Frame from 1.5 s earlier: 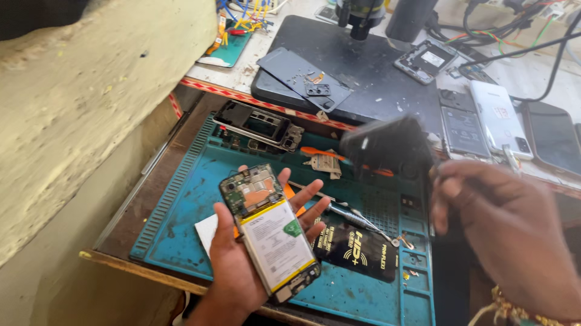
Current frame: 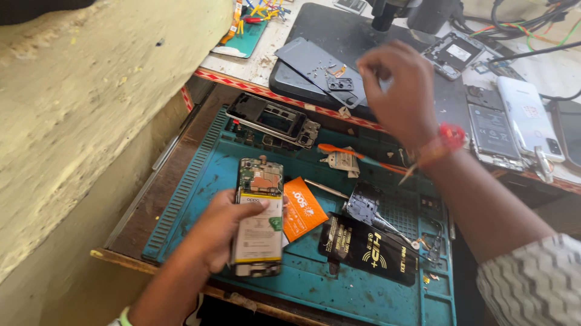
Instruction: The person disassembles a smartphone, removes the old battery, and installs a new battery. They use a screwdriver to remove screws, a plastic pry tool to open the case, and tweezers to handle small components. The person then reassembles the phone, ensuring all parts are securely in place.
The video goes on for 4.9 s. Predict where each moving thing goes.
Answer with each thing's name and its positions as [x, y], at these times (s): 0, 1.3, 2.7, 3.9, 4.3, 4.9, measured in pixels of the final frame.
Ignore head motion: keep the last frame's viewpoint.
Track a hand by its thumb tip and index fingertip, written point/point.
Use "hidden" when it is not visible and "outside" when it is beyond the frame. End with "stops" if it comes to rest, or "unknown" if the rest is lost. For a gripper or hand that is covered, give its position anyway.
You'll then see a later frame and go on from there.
opened Oppo phone with exposed battery: [259, 217] [270, 203] stops
black phone mid-frame: [393, 222] [363, 287] [339, 278] [344, 280] stops
left hand: [263, 204]/[274, 200] [322, 247]/[320, 236] [304, 246]/[302, 240] [310, 252]/[311, 241] stops
right hand: [364, 69]/[363, 65] [447, 312]/[456, 290] outside outside outside outside

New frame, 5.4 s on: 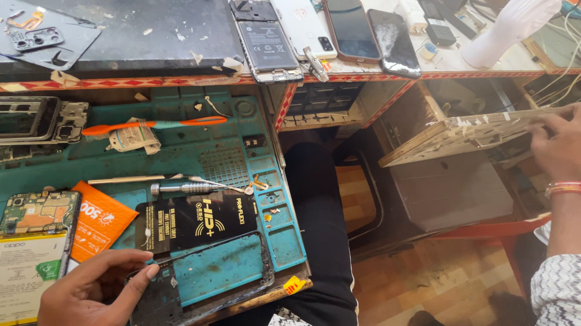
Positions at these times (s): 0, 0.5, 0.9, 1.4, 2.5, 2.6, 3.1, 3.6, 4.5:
right hand: [531, 132]/[527, 124] [534, 123]/[533, 119] [527, 126]/[522, 118] [519, 147]/[523, 144] [497, 139]/[497, 135] [505, 133]/[509, 127] [515, 119]/[516, 115] [514, 123]/[518, 119] [517, 117]/[516, 110]

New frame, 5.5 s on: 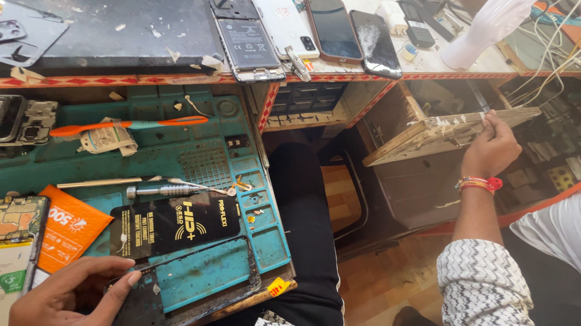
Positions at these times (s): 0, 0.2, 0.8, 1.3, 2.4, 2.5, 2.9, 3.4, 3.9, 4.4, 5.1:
black phone mid-frame: [191, 278] [190, 276] [189, 281] [187, 279] [187, 281] [187, 282] [186, 283] [189, 281] [187, 305] outside outside
small white adhesive strip: hidden hidden hidden hidden [482, 120] [486, 117] [476, 121] [493, 112] [311, 244] [178, 310] [171, 318]
left hand: [129, 275]/[127, 262] [130, 275]/[126, 261] [129, 278]/[125, 266] [127, 277]/[123, 264] [128, 279]/[126, 266] [127, 280]/[125, 267] [127, 280]/[125, 267] [129, 280]/[128, 267] [138, 315]/[126, 304] outside/[129, 325] outside/[135, 324]
right hand: [489, 125]/[489, 113] [492, 118]/[490, 113] [481, 131]/[477, 122] [480, 129]/[481, 124] [490, 122]/[491, 118] [495, 120]/[493, 111] [483, 124]/[483, 122] [505, 112]/[505, 112] [322, 237]/[317, 230] [192, 296]/[182, 290] [181, 305]/[176, 299]

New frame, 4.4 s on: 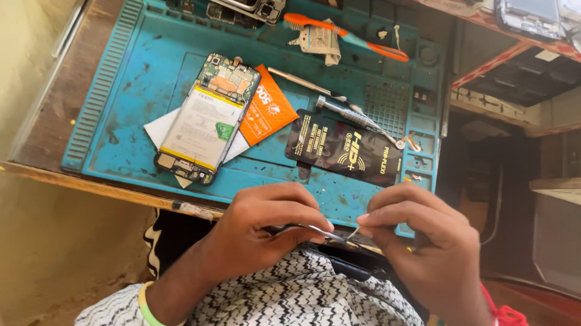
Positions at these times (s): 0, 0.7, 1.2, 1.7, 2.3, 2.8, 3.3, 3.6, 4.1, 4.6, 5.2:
small white adhesive strip: [353, 234] [341, 236] [341, 234] [345, 217] [343, 229] [335, 222] [336, 226] [337, 227] stops
left hand: [322, 238]/[327, 224] [318, 237]/[326, 225] [321, 247]/[322, 230] [308, 228]/[323, 225] [312, 226]/[316, 226] [312, 228]/[316, 228] [310, 229]/[329, 218] [311, 229]/[329, 218] [311, 231]/[328, 220] [309, 234]/[329, 228] [308, 237]/[332, 229]
right hand: [367, 229]/[368, 219] [350, 230]/[357, 224] [349, 230]/[355, 223] [356, 216]/[356, 206] [354, 224]/[356, 221] [349, 215]/[352, 213] [355, 228]/[349, 221] [362, 230]/[351, 222] [360, 230]/[351, 221] [360, 233]/[346, 224] [364, 233]/[347, 224]

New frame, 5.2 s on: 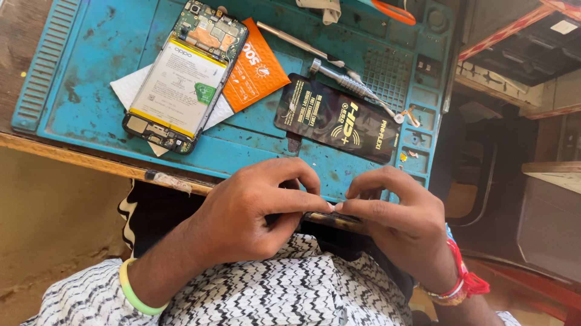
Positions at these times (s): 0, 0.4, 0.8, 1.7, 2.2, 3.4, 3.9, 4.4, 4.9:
left hand: [299, 213]/[328, 207] [301, 212]/[325, 199] [300, 213]/[325, 204] [301, 213]/[328, 207] [301, 215]/[328, 209] [315, 221]/[327, 211] [309, 220]/[326, 213] [312, 222]/[329, 212] [314, 222]/[332, 212]
right hand: [358, 211]/[343, 201] [353, 210]/[346, 202] [352, 214]/[343, 205] [351, 212]/[341, 204] [352, 216]/[342, 206] [348, 218]/[341, 207] [346, 218]/[342, 208] [365, 212]/[368, 198] [360, 218]/[352, 210]

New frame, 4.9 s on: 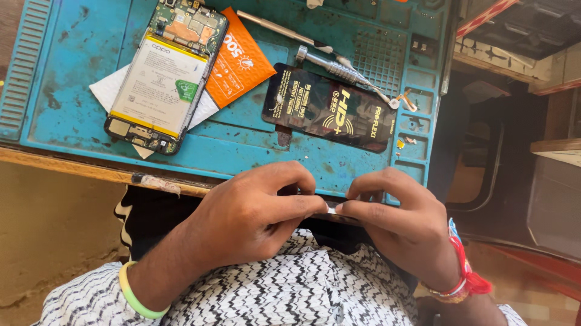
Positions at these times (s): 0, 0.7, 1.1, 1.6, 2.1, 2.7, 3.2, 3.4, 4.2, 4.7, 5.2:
black phone mid-frame: [329, 214] [330, 211] [332, 211] [333, 213] [322, 187] [327, 177] [320, 174] [324, 176] [341, 156] [330, 161] [313, 183]
small orange flex cable: hidden hidden hidden hidden outside outside outside outside outside outside [363, 166]
left hand: [305, 218]/[322, 207] [308, 216]/[315, 209] [310, 217]/[313, 208] [306, 216]/[306, 207] [287, 171]/[283, 164] [286, 169]/[279, 167] [284, 173]/[274, 169] [285, 175]/[275, 171] [283, 156]/[272, 157] [283, 164]/[277, 163] [279, 150]/[274, 150]
right hand: [354, 210]/[343, 204] [368, 219]/[335, 208] [377, 222]/[339, 210] [374, 216]/[367, 202] [435, 183]/[454, 169] outside outside outside outside outside [368, 175]/[372, 161]

